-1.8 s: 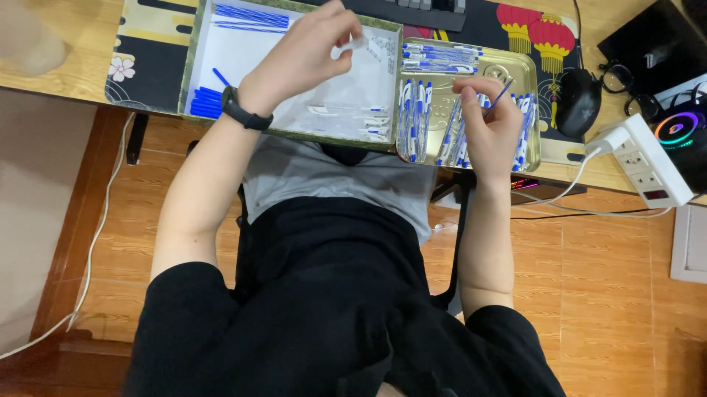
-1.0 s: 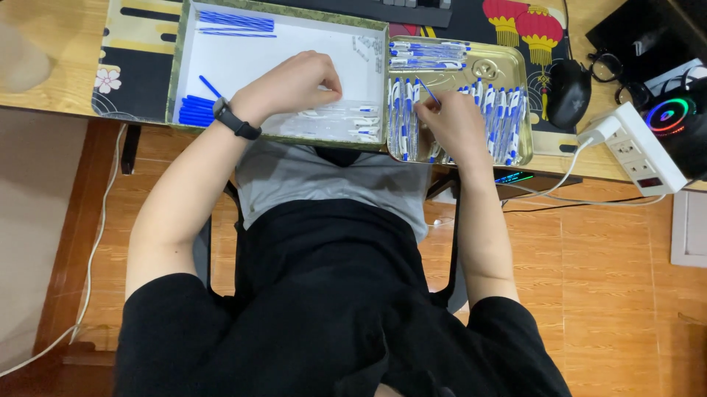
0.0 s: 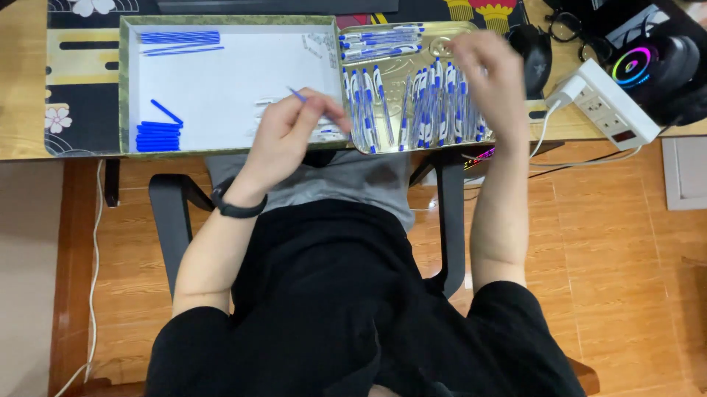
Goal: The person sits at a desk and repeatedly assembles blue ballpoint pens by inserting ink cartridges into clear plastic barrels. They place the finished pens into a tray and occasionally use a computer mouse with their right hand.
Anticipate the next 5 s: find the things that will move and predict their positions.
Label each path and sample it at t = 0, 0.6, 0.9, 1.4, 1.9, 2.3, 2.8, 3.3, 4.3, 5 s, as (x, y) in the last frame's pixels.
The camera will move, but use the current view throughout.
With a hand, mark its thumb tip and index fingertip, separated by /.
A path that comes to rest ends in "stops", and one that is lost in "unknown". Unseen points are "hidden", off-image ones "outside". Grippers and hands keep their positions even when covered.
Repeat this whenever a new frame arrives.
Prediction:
black computer mouse: (534, 60) (521, 41) (515, 48) (506, 51) (512, 47) (513, 43) (520, 43) (520, 52) (510, 67) (510, 67)
thin blue ink refill: (307, 101) (365, 177) (369, 174) (372, 183) (374, 184) (380, 184) (388, 188) (380, 203) (372, 203) (343, 176)
clear pen barrel with white clip: (384, 105) (384, 105) (384, 105) (384, 105) (384, 105) (384, 105) (384, 105) (384, 105) (383, 99) (320, 163)
left hand: (321, 98)/(344, 116) (372, 178)/(382, 197) (367, 171)/(391, 192) (368, 179)/(380, 195) (374, 183)/(380, 190) (376, 187)/(383, 192) (388, 196)/(389, 194) (388, 198)/(384, 199) (379, 191)/(381, 188) (345, 166)/(349, 164)
right hand: (456, 48)/(446, 46) (512, 49)/(533, 19) (508, 52)/(524, 24) (501, 54)/(512, 31) (507, 50)/(521, 22) (508, 46)/(521, 22) (512, 52)/(529, 27) (532, 31)/(553, 9) (382, 111)/(399, 120) (363, 171)/(357, 169)

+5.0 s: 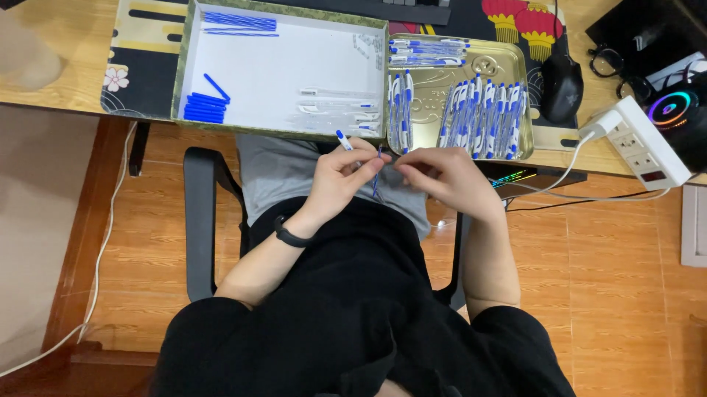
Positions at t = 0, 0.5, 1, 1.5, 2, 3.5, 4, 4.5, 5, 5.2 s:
black computer mouse: (561, 88) (561, 88) (561, 88) (559, 73) (545, 73) (555, 73) stops
thin blue ink refill: (378, 172) (411, 173) (433, 165) (430, 176) (434, 194) (417, 152) (425, 161) stops
clear pen barrel with white clip: (357, 157) (354, 162) (369, 169) (373, 177) (371, 183) (353, 198) stops
left hand: (382, 162)/(386, 161) (381, 154)/(396, 134) (397, 183)/(402, 177) (403, 188)/(405, 189) (405, 198)/(405, 195) (391, 175)/(396, 182) (395, 179)/(399, 188) stops
right hand: (399, 170)/(392, 167) (396, 178)/(391, 181) (414, 171)/(401, 174) (552, 62)/(564, 47) (535, 74)/(554, 51) (546, 78)/(564, 54) (548, 80)/(571, 64) (551, 74)/(574, 59) (557, 69)/(575, 71) (545, 75)/(568, 62)

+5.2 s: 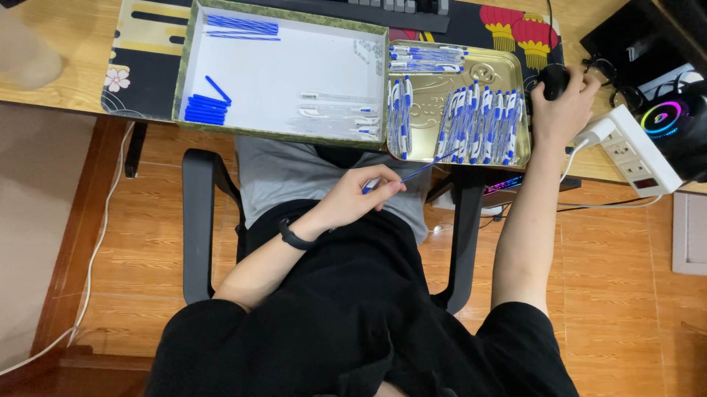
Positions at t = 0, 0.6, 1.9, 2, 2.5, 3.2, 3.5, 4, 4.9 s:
black computer mouse: (555, 86) (555, 85) (553, 85) (553, 85) (555, 88) (556, 90) (556, 104) stops
thin blue ink refill: (426, 167) (420, 158) (424, 159) (424, 159) (426, 162) (427, 163) (420, 158) (433, 158) (400, 174)
clear pen barrel with white clip: (355, 202) (355, 200) (356, 202) (356, 202) (356, 202) (356, 203) (357, 199) (370, 171) (359, 153)
left hand: (397, 185)/(403, 191) (395, 179)/(402, 188) (396, 182)/(402, 187) (396, 182)/(402, 188) (396, 183)/(404, 188) (398, 185)/(404, 190) (396, 179)/(403, 183) (376, 165)/(394, 147) (359, 142)/(355, 123)
right hand: (542, 84)/(564, 72) (546, 82)/(566, 72) (543, 89)/(567, 67) (544, 88)/(565, 64) (546, 91)/(568, 74) (546, 95)/(571, 77) (595, 94)/(586, 83) (416, 159)/(410, 158) (380, 160)/(373, 155)

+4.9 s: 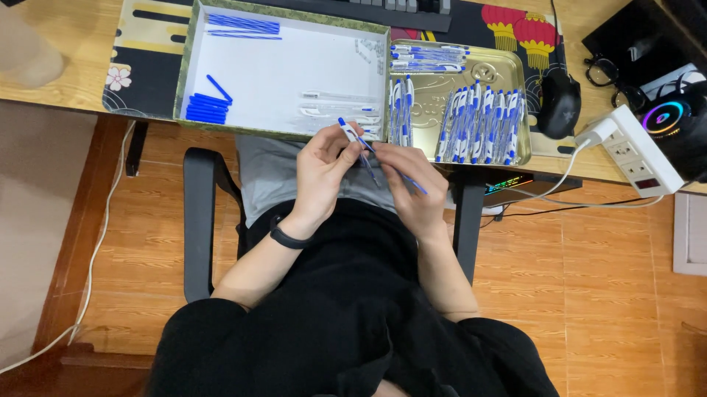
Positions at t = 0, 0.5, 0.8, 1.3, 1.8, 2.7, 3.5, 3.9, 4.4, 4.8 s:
black computer mouse: (559, 103) (559, 103) (559, 103) (559, 103) (559, 103) (559, 103) (559, 103) (559, 103) (571, 80) (567, 87)
thin blue ink refill: (401, 173) (388, 179) (387, 174) (405, 150) (430, 143) (354, 17) (202, 66) (301, 69) (566, 61) (567, 68)
clear pen barrel with white clip: (360, 152) (350, 137) (357, 138) (370, 144) (376, 155) (356, 195) (327, 249) (334, 161) (349, 171) (345, 163)
blue plastic pen plunger: (342, 122) (322, 119) (336, 130) (371, 134) (389, 142) (319, 60) (209, 96) (218, 92) stops
blue plastic pen plunger: (220, 88) (220, 88) (220, 88) (220, 88) (220, 88) (220, 88) (207, 102) (217, 97) stops
left hand: (360, 141)/(356, 122) (347, 136)/(338, 117) (357, 139)/(349, 125) (370, 154)/(368, 136) (381, 164)/(372, 147) (354, 205)/(362, 190) (317, 257)/(332, 247) (333, 171)/(348, 150) (352, 164)/(357, 143) (345, 153)/(349, 129)
right hand: (382, 159)/(374, 154) (369, 161)/(363, 153) (368, 154)/(363, 143) (390, 149)/(380, 145) (417, 145)/(402, 128) (319, 33)/(321, 35) (200, 88)/(212, 95) (274, 77)/(287, 105) (567, 66)/(569, 53) (566, 73)/(576, 75)

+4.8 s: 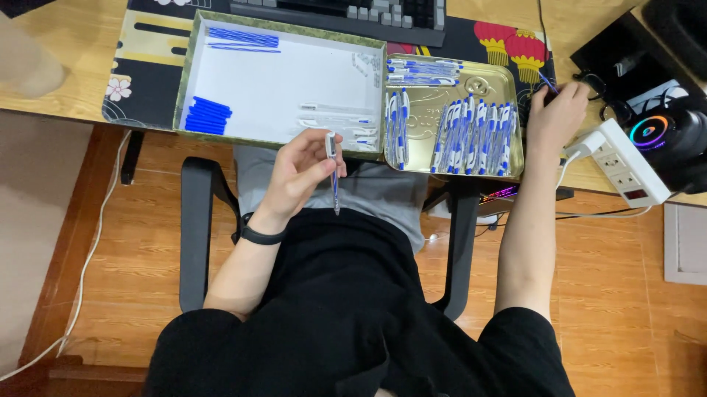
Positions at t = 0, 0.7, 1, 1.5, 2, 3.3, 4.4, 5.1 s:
black computer mouse: (549, 101) (548, 100) (547, 100) (546, 99) (555, 101) (543, 100) (548, 101) (537, 114)
thin blue ink refill: (549, 84) (567, 82) (562, 78) (557, 87) (569, 80) (550, 80) (558, 77) (404, 214)
clear pen barrel with white clip: (334, 173) (335, 176) (337, 176) (339, 177) (342, 176) (347, 178) (348, 183) (366, 185)
left hand: (334, 164)/(337, 140) (337, 164)/(343, 142) (339, 166)/(344, 143) (340, 166)/(348, 144) (340, 165)/(347, 146) (345, 167)/(352, 148) (346, 168)/(351, 157) (345, 149)/(354, 143)
right hand: (548, 88)/(558, 91) (536, 95)/(563, 95) (536, 95)/(565, 90) (538, 96)/(556, 93) (547, 96)/(572, 85) (532, 96)/(552, 86) (558, 83)/(556, 88) (366, 195)/(362, 172)

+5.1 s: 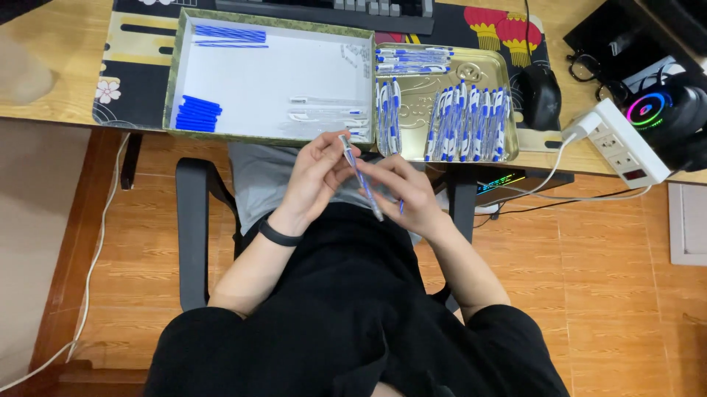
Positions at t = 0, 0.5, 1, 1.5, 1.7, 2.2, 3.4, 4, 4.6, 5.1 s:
thin blue ink refill: (401, 204) (444, 115) (384, 83) (330, 98) (328, 94) (332, 85) (345, 58) (323, 53) (258, 53) (224, 59)
clear pen barrel with white clip: (361, 176) (396, 77) (319, 50) (317, 103) (316, 102) (316, 108) (316, 108) (316, 108) hidden hidden
thin blue ink refill: hidden (366, 133) (254, 86) (254, 71) (260, 72) (275, 73) (291, 70) (288, 69) (237, 48) (219, 51)
small metal pen spring: hidden hidden (236, 60) (238, 41) (246, 42) (268, 44) hidden hidden hidden hidden
left hand: (340, 142)/(349, 136) (351, 152)/(360, 151) (273, 120)/(281, 118) (272, 112)/(280, 111) (276, 114)/(283, 110) (284, 113)/(292, 113) (287, 117)/(295, 119) (285, 116)/(292, 120) (341, 206)/(360, 210) (336, 228)/(359, 221)
right hand: (362, 187)/(357, 164) (383, 95)/(386, 87) (346, 81)/(336, 70) (326, 109)/(330, 108) (326, 111)/(330, 110) (319, 96)/(319, 95) (362, 72)/(364, 79) (305, 53)/(296, 57) (261, 51)/(261, 53) (245, 49)/(247, 58)

